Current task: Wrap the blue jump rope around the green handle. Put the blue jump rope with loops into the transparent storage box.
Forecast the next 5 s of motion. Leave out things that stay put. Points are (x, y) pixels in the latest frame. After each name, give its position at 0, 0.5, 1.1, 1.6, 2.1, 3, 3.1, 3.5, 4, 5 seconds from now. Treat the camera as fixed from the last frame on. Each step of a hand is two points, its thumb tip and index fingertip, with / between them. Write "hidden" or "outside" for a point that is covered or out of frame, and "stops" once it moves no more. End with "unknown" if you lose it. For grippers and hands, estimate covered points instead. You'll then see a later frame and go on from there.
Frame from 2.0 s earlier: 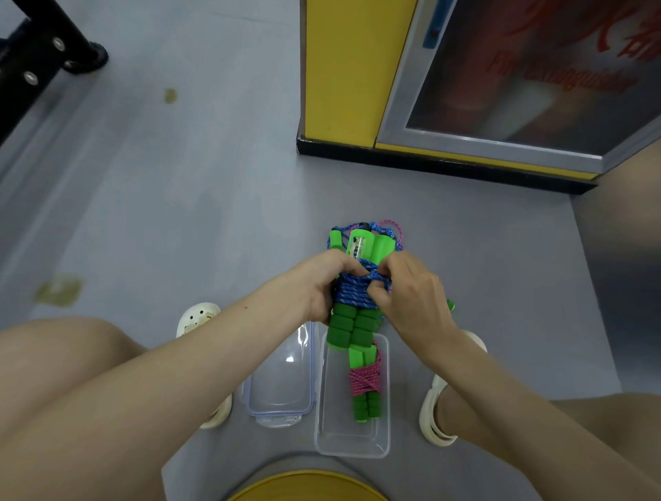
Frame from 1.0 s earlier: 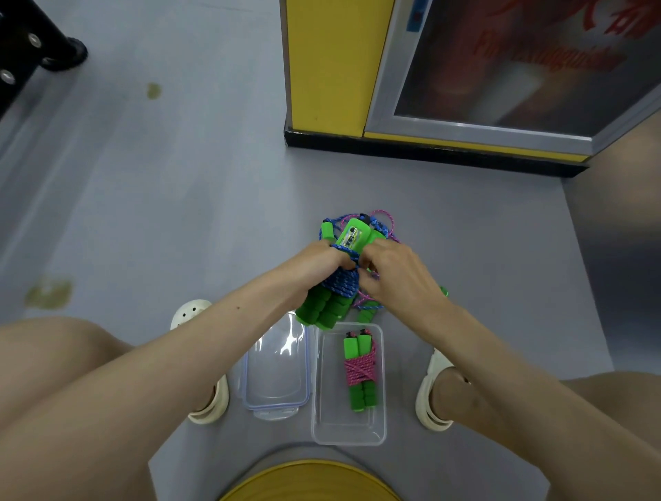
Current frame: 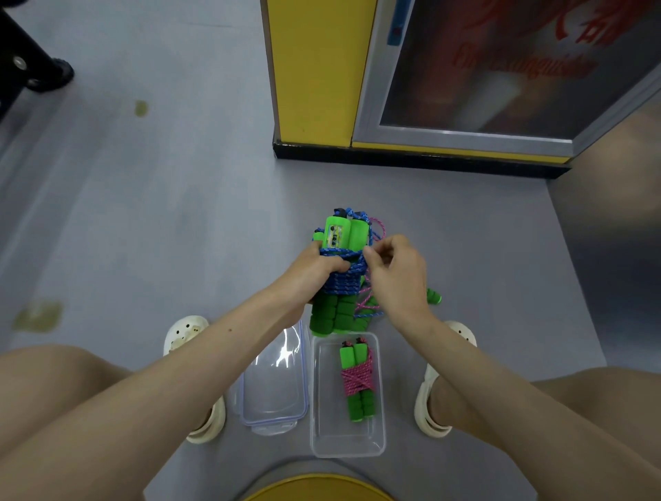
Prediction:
blue jump rope with green handles: (342, 277) (339, 273) (337, 293) (333, 313) (340, 391) (337, 404) (337, 400) (339, 396) (337, 399) (332, 402)
left hand: (349, 264)/(351, 250) (347, 256)/(348, 247) (343, 282)/(350, 278) (339, 301)/(337, 301) (344, 384)/(336, 384) (336, 390)/(334, 366) (328, 389)/(332, 371) (327, 396)/(331, 362) (332, 394)/(338, 356) (344, 315)/(333, 304)
right hand: (367, 246)/(370, 254) (352, 247)/(361, 251) (352, 264)/(362, 269) (371, 306)/(365, 307) (384, 379)/(379, 382) (355, 417)/(347, 414) (357, 413)/(350, 418) (357, 412)/(350, 419) (361, 416)/(361, 421) (373, 324)/(370, 318)

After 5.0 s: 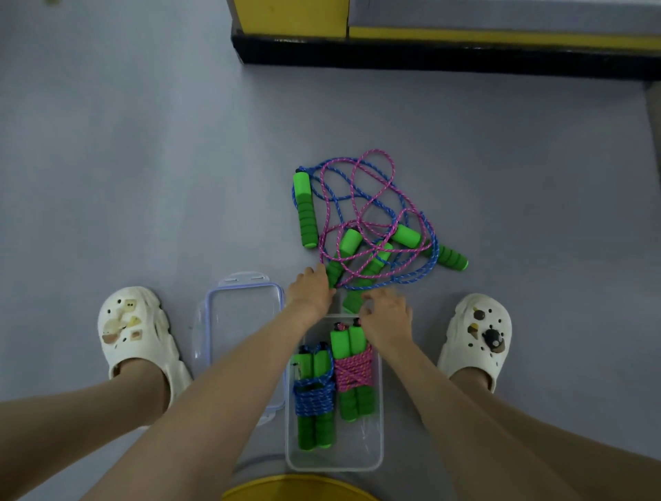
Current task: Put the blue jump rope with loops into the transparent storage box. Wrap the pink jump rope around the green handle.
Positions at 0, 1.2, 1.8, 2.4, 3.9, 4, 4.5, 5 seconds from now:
pink jump rope with green handles: (362, 236) (322, 296) (223, 234) (193, 180) (174, 204) (192, 200) (198, 259) (206, 227)
left hand: (333, 287)/(320, 272) (253, 382)/(253, 312) (252, 280)/(233, 316) (156, 169)/(250, 73) (161, 200)/(202, 82) (206, 226)/(215, 177) (190, 315)/(278, 273) (70, 275)/(338, 180)
right hand: (369, 304)/(366, 293) (331, 341)/(344, 286) (364, 48)/(287, 162) (232, 259)/(220, 292) (212, 296)/(198, 306) (209, 303)/(209, 303) (266, 210)/(252, 214) (301, 204)/(254, 207)

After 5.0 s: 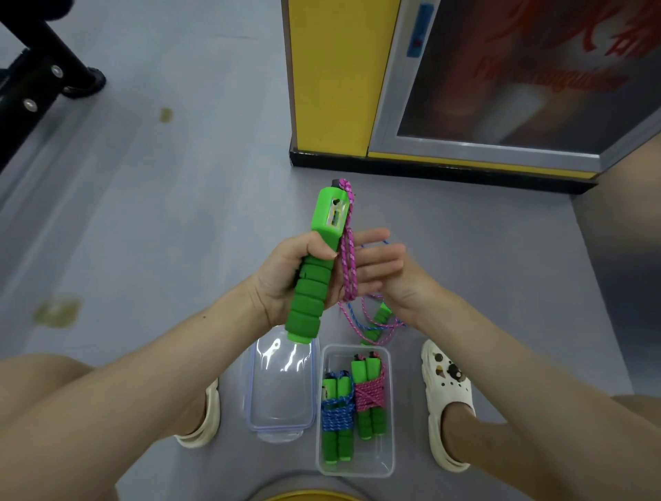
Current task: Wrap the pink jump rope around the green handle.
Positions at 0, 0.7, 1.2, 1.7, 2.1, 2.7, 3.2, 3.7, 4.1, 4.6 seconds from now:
pink jump rope with green handles: (324, 262) (313, 253) (325, 282) (328, 265) (323, 249) (329, 284) (330, 280) (311, 241) (324, 259) (333, 284)
left hand: (346, 261)/(397, 244) (332, 266)/(330, 247) (340, 303)/(376, 294) (349, 268)/(394, 238) (344, 257)/(349, 231) (343, 300)/(378, 284) (345, 294)/(388, 275) (324, 238)/(343, 202) (342, 273)/(358, 236) (343, 306)/(367, 290)
right hand: (365, 256)/(341, 256) (331, 287)/(322, 291) (358, 254)/(354, 254) (354, 266)/(334, 258) (329, 299)/(320, 303) (353, 271)/(347, 258) (358, 255)/(355, 256) (347, 284)/(345, 282) (346, 298)/(339, 288) (362, 288)/(348, 273)

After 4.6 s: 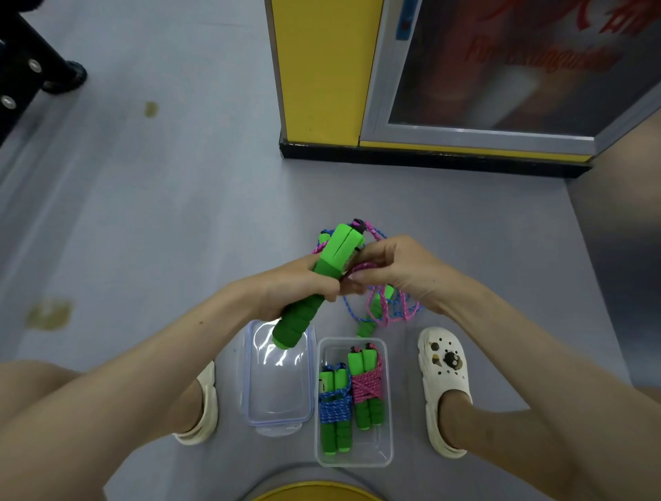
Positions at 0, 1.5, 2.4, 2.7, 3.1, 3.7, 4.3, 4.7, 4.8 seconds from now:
pink jump rope with green handles: (323, 279) (317, 253) (319, 275) (319, 258) (298, 242) (317, 274) (323, 277) (327, 251) (323, 251)
left hand: (334, 301)/(358, 284) (337, 263)/(336, 243) (336, 282)/(369, 280) (339, 253)/(371, 228) (318, 233)/(318, 205) (326, 292)/(338, 271) (336, 287)/(375, 279) (335, 244)/(363, 210) (332, 243)/(351, 209)
right hand: (354, 281)/(339, 267) (328, 301)/(325, 307) (351, 256)/(352, 260) (332, 277)/(326, 282) (319, 301)/(312, 300) (346, 270)/(337, 267) (356, 249)/(353, 253) (343, 279)/(337, 282) (339, 284)/(332, 289)

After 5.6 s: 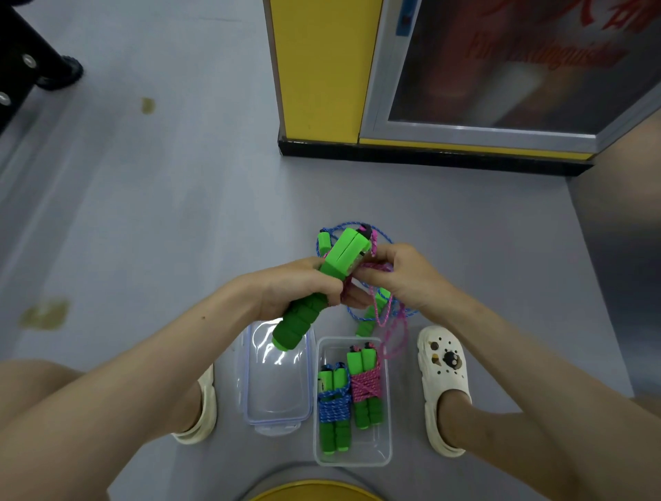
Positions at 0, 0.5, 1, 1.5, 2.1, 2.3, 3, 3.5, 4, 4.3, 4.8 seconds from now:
pink jump rope with green handles: (327, 282) (322, 277) (315, 252) (308, 256) (307, 277) (297, 275) (312, 272) (319, 251) (315, 264) (319, 280) (326, 255)
left hand: (335, 304)/(360, 297) (340, 279)/(374, 276) (329, 240)/(344, 215) (329, 267)/(331, 240) (326, 287)/(327, 290) (316, 281)/(308, 281) (332, 272)/(335, 273) (334, 240)/(370, 230) (334, 284)/(336, 266) (329, 303)/(357, 301) (339, 259)/(384, 238)
right hand: (345, 272)/(344, 267) (357, 252)/(355, 264) (332, 302)/(332, 322) (336, 299)/(346, 308) (351, 256)/(362, 279) (375, 230)/(391, 266) (349, 268)/(342, 226) (336, 287)/(327, 295) (347, 276)/(341, 276) (348, 257)/(348, 253) (354, 265)/(344, 280)

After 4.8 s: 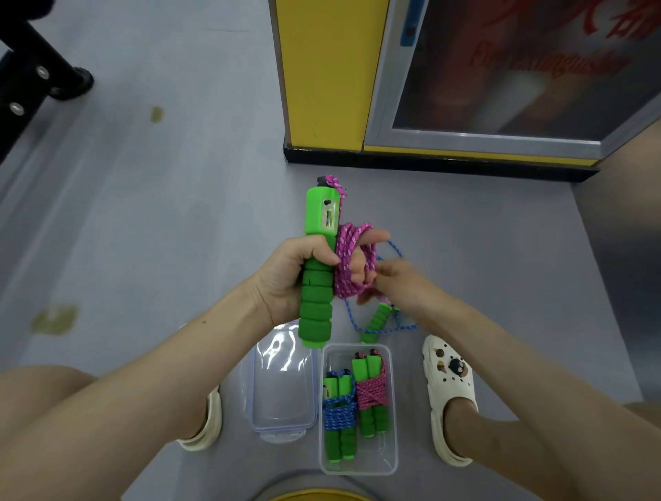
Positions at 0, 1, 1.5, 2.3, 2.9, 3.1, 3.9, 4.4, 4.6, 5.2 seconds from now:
pink jump rope with green handles: (333, 262) (324, 272) (327, 258) (292, 236) (344, 270) (351, 267) (370, 255) (352, 280) (348, 284) (353, 296)
left hand: (347, 267)/(391, 247) (338, 295)/(341, 289) (348, 254)/(375, 247) (301, 247)/(289, 226) (336, 280)/(347, 271) (347, 274)/(359, 263) (304, 272)/(298, 266) (316, 264)/(313, 258) (344, 262)/(338, 263) (373, 311)/(365, 273)
right hand: (360, 272)/(350, 288) (363, 254)/(358, 250) (355, 260)/(347, 259) (342, 295)/(342, 302) (343, 267)/(352, 253) (334, 268)/(350, 257) (387, 247)/(411, 233) (386, 239)/(382, 245) (366, 252)/(360, 236) (357, 257)/(357, 237)

